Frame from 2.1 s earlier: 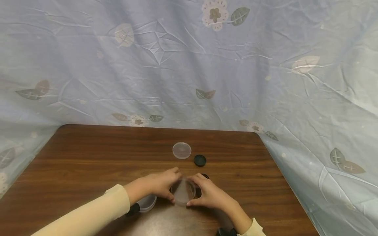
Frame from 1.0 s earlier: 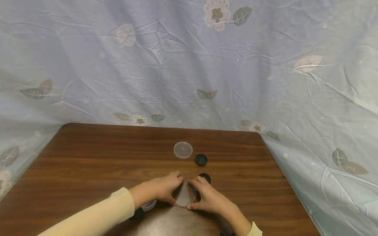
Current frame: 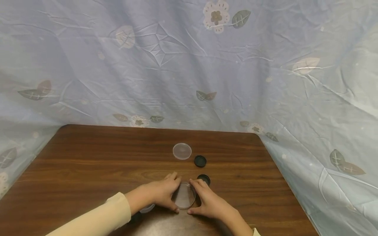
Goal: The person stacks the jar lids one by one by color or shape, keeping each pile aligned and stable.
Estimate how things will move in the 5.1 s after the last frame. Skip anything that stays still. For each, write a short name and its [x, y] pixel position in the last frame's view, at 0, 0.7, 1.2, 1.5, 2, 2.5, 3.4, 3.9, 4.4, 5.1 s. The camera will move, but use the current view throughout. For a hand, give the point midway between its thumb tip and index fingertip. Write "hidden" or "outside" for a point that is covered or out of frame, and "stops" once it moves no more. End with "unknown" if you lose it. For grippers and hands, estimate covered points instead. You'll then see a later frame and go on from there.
clear plastic jar lid: [182, 151] [182, 151] [182, 151] [182, 151] [183, 151] [183, 151] [185, 155] [184, 167] [184, 183] [184, 192]
left hand: [180, 193] [179, 156] [178, 148] [178, 150] [179, 150] [180, 151] [181, 155] [181, 167] [181, 181] [180, 191]
right hand: [188, 194] [194, 164] [191, 152] [189, 151] [185, 151] [184, 151] [187, 156] [187, 168] [187, 182] [187, 192]

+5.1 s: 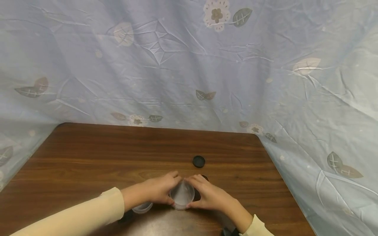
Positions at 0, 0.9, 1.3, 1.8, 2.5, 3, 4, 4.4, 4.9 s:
left hand: [178, 192] [179, 196] [179, 196] [177, 192] [177, 192] [192, 179] [198, 181] [198, 182] [202, 180]
right hand: [184, 192] [183, 195] [183, 195] [180, 192] [181, 190] [197, 177] [199, 180] [200, 181] [204, 180]

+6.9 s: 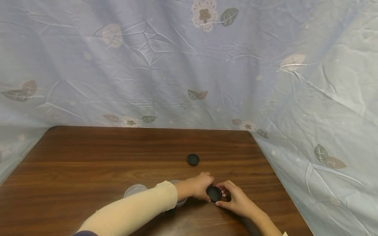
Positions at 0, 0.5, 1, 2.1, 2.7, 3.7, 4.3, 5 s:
small black jar lid: [193, 159] [193, 159] [193, 159] [191, 159] [196, 163] [213, 179] [215, 189] [214, 193]
left hand: [210, 194] [203, 165] [190, 154] [191, 161] [195, 164] [211, 179] [213, 190] [213, 194]
right hand: [214, 195] [216, 181] [203, 160] [193, 161] [197, 164] [214, 181] [216, 191] [215, 194]

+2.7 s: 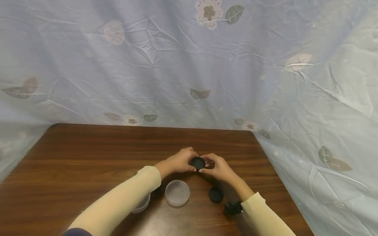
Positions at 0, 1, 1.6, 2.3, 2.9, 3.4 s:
small black jar lid: [198, 163] [216, 180] [218, 190] [217, 194] stops
left hand: [197, 164] [214, 180] [216, 191] [215, 195] stops
right hand: [199, 164] [217, 181] [218, 192] [218, 195] stops

